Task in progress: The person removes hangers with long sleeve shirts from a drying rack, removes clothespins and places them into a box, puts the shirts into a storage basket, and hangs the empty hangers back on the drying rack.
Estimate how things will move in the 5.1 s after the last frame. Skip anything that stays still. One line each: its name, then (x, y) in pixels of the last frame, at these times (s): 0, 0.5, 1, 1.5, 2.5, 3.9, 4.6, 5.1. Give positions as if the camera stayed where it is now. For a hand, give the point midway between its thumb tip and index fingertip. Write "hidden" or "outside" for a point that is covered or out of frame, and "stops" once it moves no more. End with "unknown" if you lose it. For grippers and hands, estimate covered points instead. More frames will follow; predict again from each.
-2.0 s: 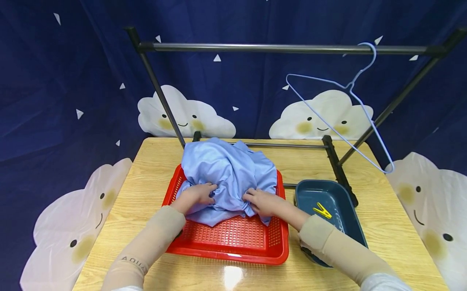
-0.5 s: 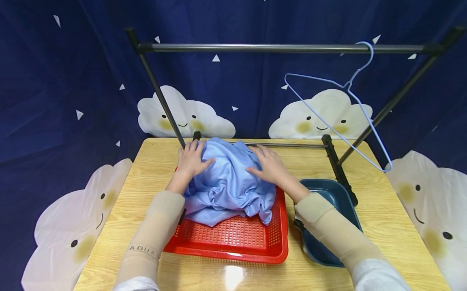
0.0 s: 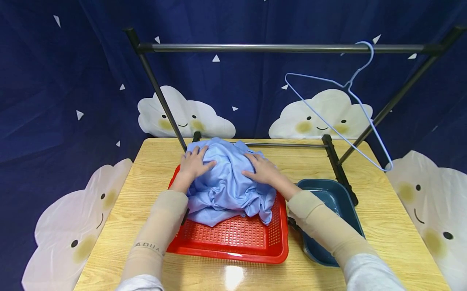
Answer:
left hand: (214, 153) (216, 154) (218, 155) (215, 151) (201, 154) (214, 192) (221, 198) (219, 197)
right hand: (245, 163) (245, 167) (246, 169) (247, 171) (244, 178) (247, 204) (245, 207) (247, 208)

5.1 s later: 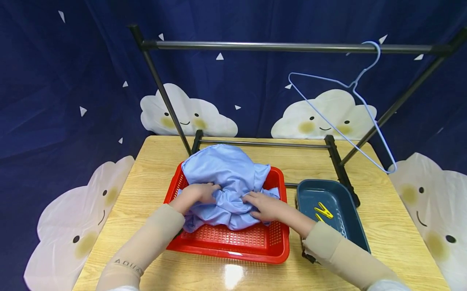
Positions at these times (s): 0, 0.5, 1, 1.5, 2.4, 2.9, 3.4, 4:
light blue shirt: (225, 185) (225, 188) (226, 188) (228, 191) (229, 190) (227, 191) (227, 197) (226, 205)
left hand: (221, 196) (214, 165) (217, 161) (219, 163) (218, 163) (216, 167) (216, 181) (219, 192)
right hand: (248, 208) (253, 184) (247, 171) (246, 171) (250, 168) (249, 173) (248, 186) (249, 198)

